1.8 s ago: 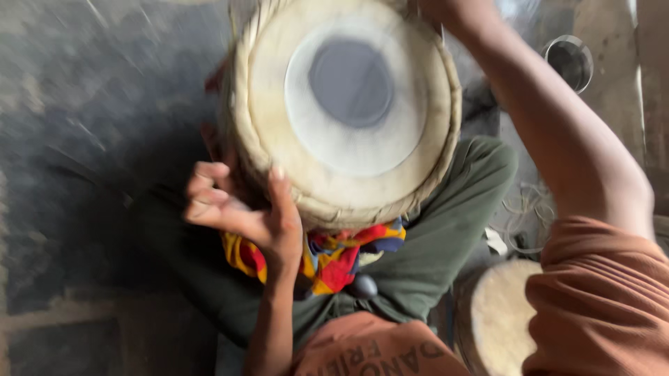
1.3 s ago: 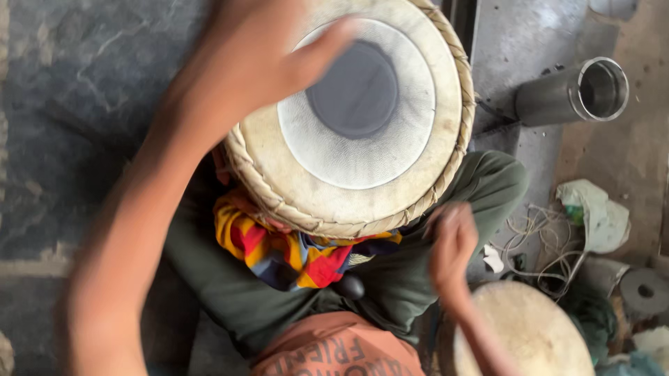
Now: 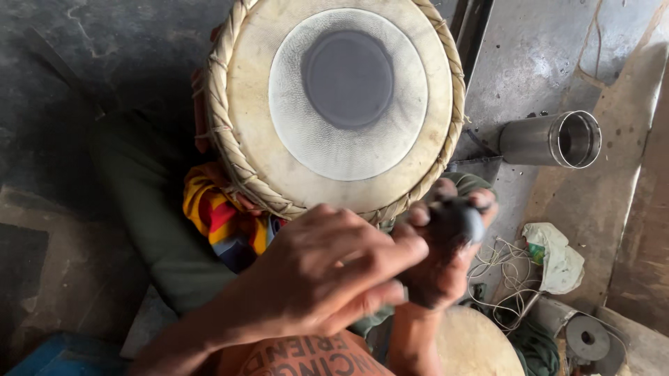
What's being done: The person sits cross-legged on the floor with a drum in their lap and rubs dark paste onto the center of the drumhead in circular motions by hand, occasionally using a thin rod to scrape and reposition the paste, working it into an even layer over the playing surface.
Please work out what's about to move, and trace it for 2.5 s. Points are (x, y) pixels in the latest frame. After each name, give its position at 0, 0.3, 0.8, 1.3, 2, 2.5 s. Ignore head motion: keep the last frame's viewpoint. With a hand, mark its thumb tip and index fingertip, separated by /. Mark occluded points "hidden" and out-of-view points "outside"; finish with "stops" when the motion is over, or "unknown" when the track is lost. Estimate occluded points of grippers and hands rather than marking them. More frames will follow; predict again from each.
smooth black polishing stone: (456, 222) (392, 237) (371, 207) (374, 243) (380, 234) (435, 271)
left hand: (395, 294)/(412, 235) (376, 248)/(384, 208) (357, 227)/(339, 189) (369, 263)/(359, 216) (370, 249)/(366, 215) (400, 103)/(402, 8)
right hand: (483, 259)/(457, 211) (459, 255)/(410, 196) (434, 208)/(369, 147) (479, 270)/(490, 195) (503, 290)/(465, 250) (500, 250)/(487, 234)

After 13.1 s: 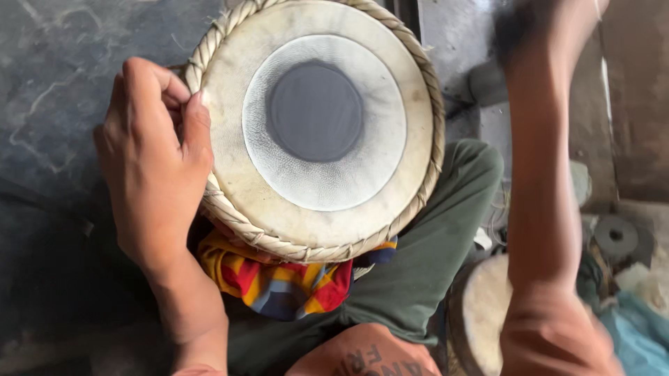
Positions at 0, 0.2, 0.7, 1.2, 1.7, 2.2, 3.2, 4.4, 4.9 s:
tabla drum with black center: (314, 127) (319, 121) (312, 115) (312, 115) (316, 118) (316, 111) (311, 116) (302, 120) (304, 123)
smooth black polishing stone: hidden hidden (488, 133) hidden hidden hidden hidden hidden (437, 81)
left hand: (206, 90)/(177, 88) (213, 76)/(194, 43) (423, 289)/(421, 195) (334, 171)/(293, 140) (313, 54)/(287, 68) (329, 45)/(308, 49) outside (491, 66)/(445, 68) (442, 95)/(445, 70)
right hand: (575, 4)/outside (529, 149)/(521, 142) (566, 114)/(541, 99) (450, 21)/outside (391, 21)/outside (391, 29)/outside (377, 28)/outside (390, 29)/outside (393, 27)/outside

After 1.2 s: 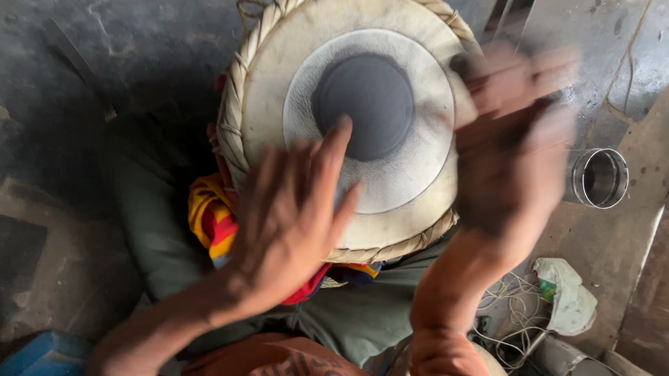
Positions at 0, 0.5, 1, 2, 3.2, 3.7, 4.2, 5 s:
smooth black polishing stone: hidden hidden hidden hidden hidden (489, 150) (467, 129) (465, 255)
left hand: (348, 186)/(324, 137) (384, 69)/(354, 70) (403, 68)/(383, 62) (392, 10)/(374, 2) (551, 161)/(504, 141) (487, 166)/(503, 143) (463, 127)/(464, 112) (492, 289)/(449, 241)
right hand: (531, 98)/(499, 53) (473, 73)/(494, 27) (469, 81)/(496, 41) (457, 74)/(489, 49) (468, 82)/(500, 47) (473, 81)/(510, 32) (514, 66)/(532, 42) (666, 334)/(621, 249)

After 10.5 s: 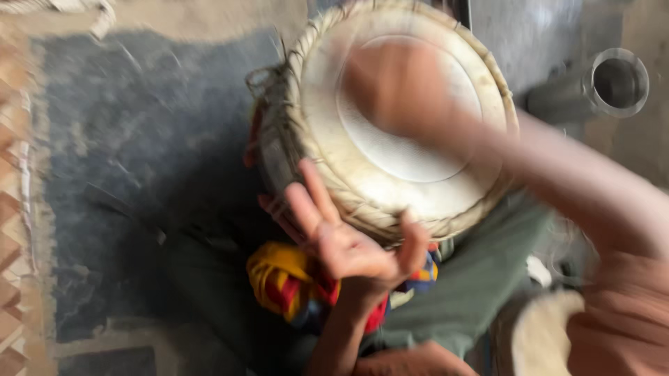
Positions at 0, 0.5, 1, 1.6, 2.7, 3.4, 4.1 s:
tabla drum with black center: (395, 123) (396, 121) (384, 135) (372, 149) (359, 172) (356, 161) (353, 158)
left hand: (399, 218)/(325, 223) (390, 226)/(296, 244) (384, 221)/(297, 223) (351, 231)/(239, 220) (350, 268)/(262, 223) (387, 233)/(366, 228) (422, 255)/(410, 260)
right hand: (349, 66)/(358, 70) (315, 151)/(323, 138) (356, 23)/(364, 35) (337, 87)/(347, 86) outside (579, 24)/outside (453, 68)/(443, 29)

